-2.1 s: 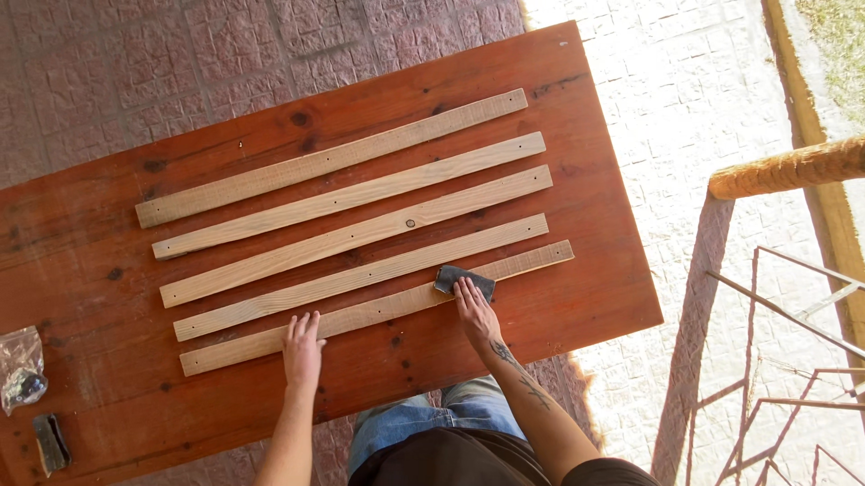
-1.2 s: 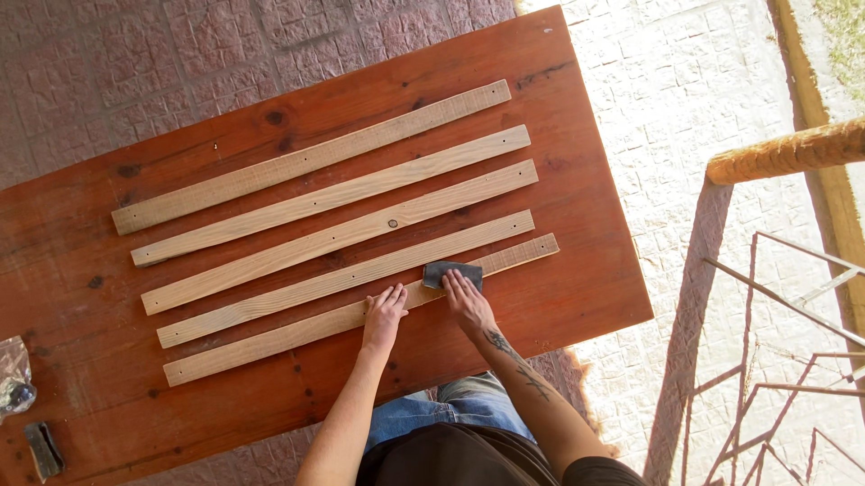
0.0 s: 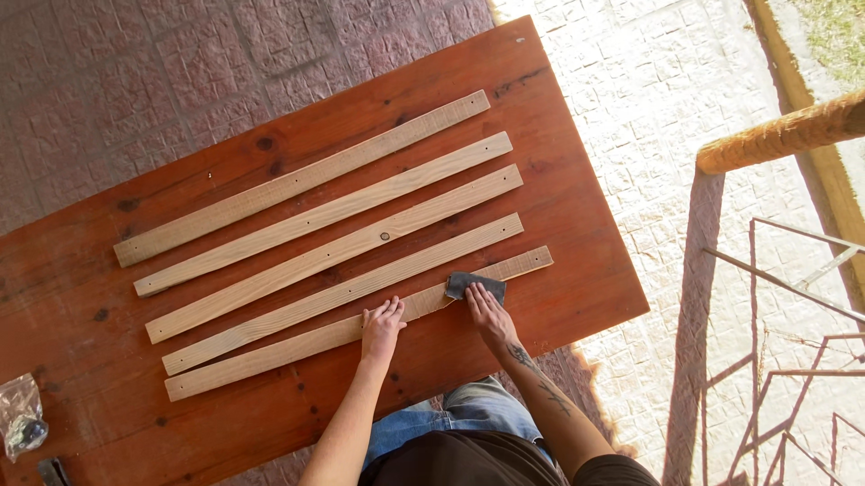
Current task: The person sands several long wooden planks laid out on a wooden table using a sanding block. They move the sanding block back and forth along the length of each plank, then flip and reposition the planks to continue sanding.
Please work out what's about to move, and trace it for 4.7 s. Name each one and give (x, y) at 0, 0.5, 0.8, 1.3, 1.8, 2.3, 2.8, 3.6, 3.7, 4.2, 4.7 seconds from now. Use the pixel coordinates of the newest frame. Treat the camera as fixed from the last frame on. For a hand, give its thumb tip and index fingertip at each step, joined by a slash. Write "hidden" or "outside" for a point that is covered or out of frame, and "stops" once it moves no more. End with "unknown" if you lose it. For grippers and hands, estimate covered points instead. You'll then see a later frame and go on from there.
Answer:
dark sanding block: (476, 288) (477, 282) (479, 285) (487, 276) (501, 269) (498, 273) (506, 263) (527, 260) (532, 262) (524, 262) (536, 255)
right hand: (478, 307)/(465, 290) (479, 299)/(469, 283) (484, 301)/(474, 284) (490, 293)/(478, 277) (500, 290)/(490, 271) (505, 291)/(491, 274) (509, 285)/(495, 267) (524, 282)/(515, 260) (530, 283)/(524, 260) (527, 282)/(520, 258) (532, 277)/(527, 254)

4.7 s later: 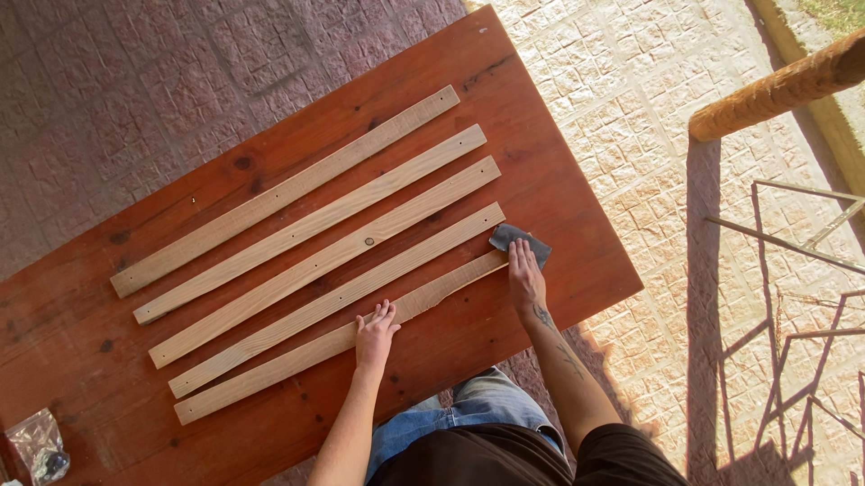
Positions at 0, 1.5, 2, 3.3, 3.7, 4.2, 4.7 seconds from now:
dark sanding block: (520, 244) (428, 298) (333, 347) outside outside outside outside
long wooden plank with notched edge: (355, 332) (376, 318) stops
left hand: (398, 329)/(395, 309) (410, 327)/(399, 296) (335, 362)/(329, 350) outside outside (171, 479)/(154, 474) (215, 329)/(216, 327)
right hand: (519, 268)/(511, 245) (437, 311)/(422, 300) (333, 369)/(316, 365) outside (130, 459)/(125, 468) (173, 426)/(151, 430) (322, 247)/(313, 237)

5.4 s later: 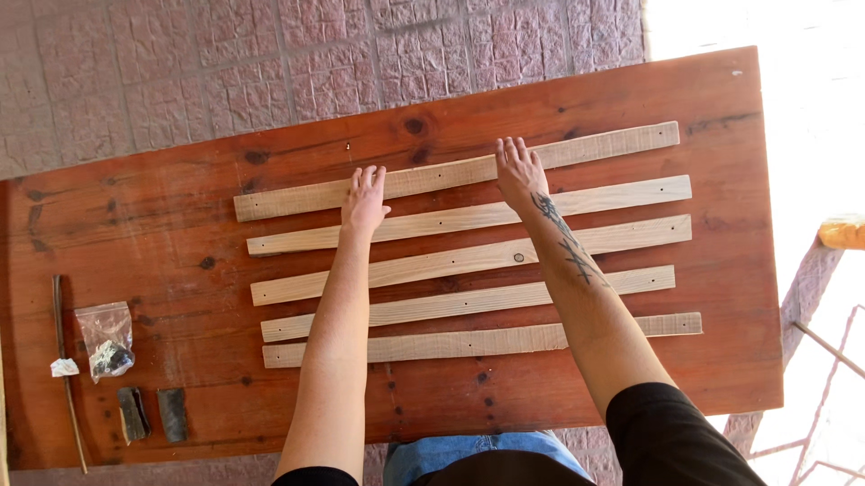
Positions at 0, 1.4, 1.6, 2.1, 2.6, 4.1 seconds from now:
long darker wooden plank: (442, 175) (255, 258) (216, 287) (196, 290) (197, 289) (176, 304)
left hand: (388, 212)/(382, 172) (230, 342)/(193, 331) (216, 363)/(183, 363) (211, 350)/(182, 352) (212, 347)/(186, 347) (390, 253)/(378, 217)
right hand: (501, 188)/(502, 143) (290, 203)/(267, 193) (216, 227)/(199, 226) (184, 230)/(179, 234) (189, 232)/(192, 230) (520, 223)/(513, 190)

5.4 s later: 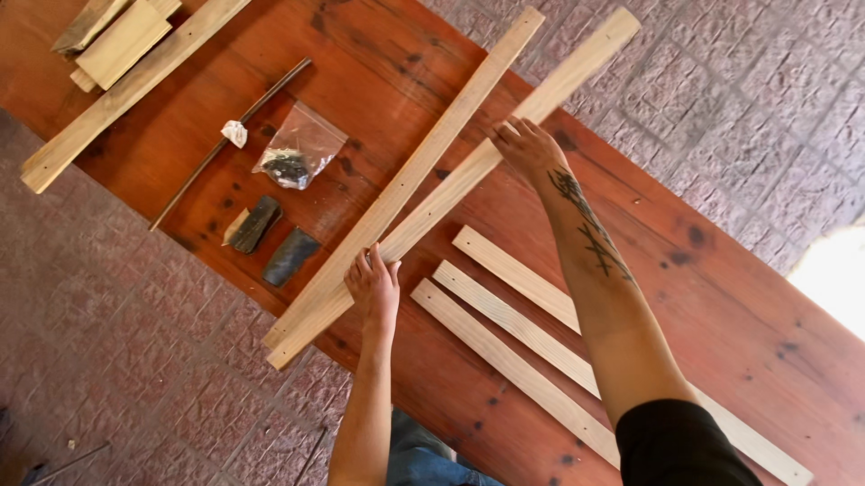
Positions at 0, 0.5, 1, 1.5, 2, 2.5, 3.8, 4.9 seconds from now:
long pale wooden plank: (431, 212) (396, 188) (399, 187) (408, 187) (408, 187) (408, 187) (408, 187) hidden
long wooden plank with knot: (568, 311) (568, 311) (568, 311) (568, 311) (568, 311) (559, 305) (529, 260) (425, 178)
left hand: (397, 265)/(377, 246) (374, 239)/(353, 227) (379, 241)/(357, 227) (457, 267)/(450, 243) (553, 333)/(572, 308) (563, 329)/(581, 303) (481, 310)/(476, 280) (392, 244)/(368, 227)
right hand: (506, 148)/(493, 137) (478, 140)/(433, 109) (457, 129)/(442, 118) (514, 243)/(517, 220) (651, 397)/(672, 379) (660, 406)/(680, 381) (632, 284)/(631, 257) (463, 127)/(455, 122)

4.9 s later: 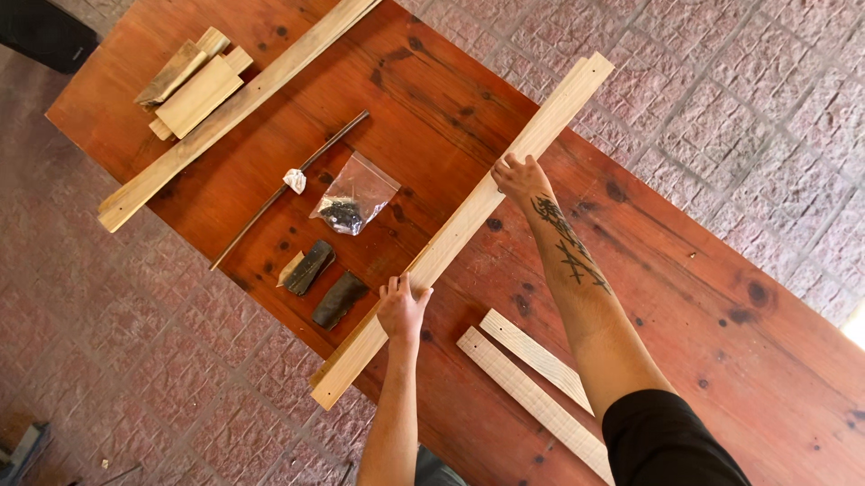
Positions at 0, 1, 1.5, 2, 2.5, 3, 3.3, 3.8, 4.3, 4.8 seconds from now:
long pale wooden plank: (574, 387) (574, 387) (574, 387) (655, 455) (680, 454) (621, 367) (542, 287) (473, 218) (465, 219) (453, 230)
left hand: (431, 294)/(408, 276) (495, 347)/(488, 315) (565, 415)/(583, 386) (569, 406)/(586, 382) (584, 408)/(599, 385) (517, 370)/(519, 342) (464, 343)/(452, 316) (428, 295)/(409, 276) (424, 292)/(406, 274) (432, 299)/(412, 278)
right hand: (504, 182)/(496, 177) (512, 332)/(518, 318) (645, 474)/(659, 455) (669, 485)/(691, 462) (701, 484)/(721, 461) (669, 375)/(677, 348) (595, 270)/(589, 250) (515, 180)/(499, 170) (508, 184)/(493, 176) (539, 286)/(542, 252)

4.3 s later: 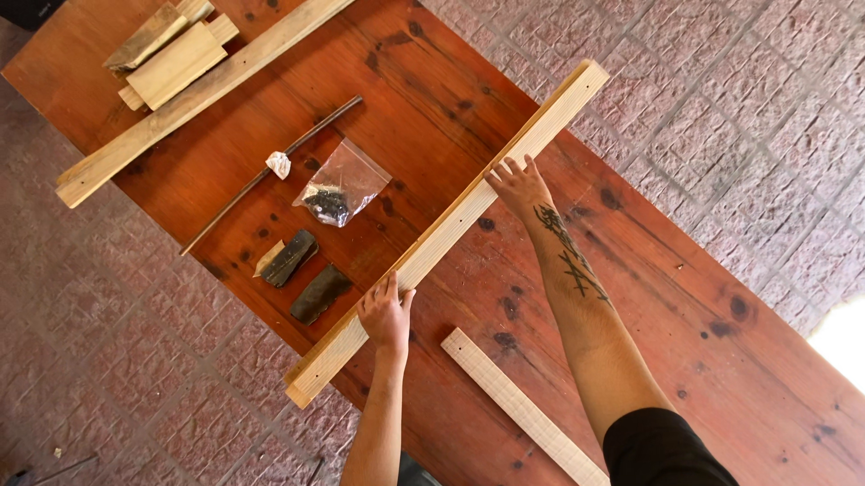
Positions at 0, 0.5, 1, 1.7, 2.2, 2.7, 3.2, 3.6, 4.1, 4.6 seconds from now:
long wooden plank with notched edge: (568, 456) (568, 456) (568, 456) (565, 457) (603, 451) (561, 314) (464, 227) (455, 230) (452, 229) (450, 225)
left hand: (409, 295)/(392, 275) (418, 303)/(399, 280) (519, 447)/(536, 409) (524, 442)/(544, 420) (536, 442)/(555, 416) (483, 380)/(476, 350) (416, 315)/(393, 293) (408, 307)/(388, 288) (409, 307)/(381, 276) (400, 304)/(381, 280)
right hand: (502, 189)/(488, 179) (529, 295)/(534, 261) outside outside outside (629, 327)/(628, 306) (510, 198)/(498, 193) (500, 194)/(487, 191) (490, 198)/(471, 185) (464, 196)/(463, 197)

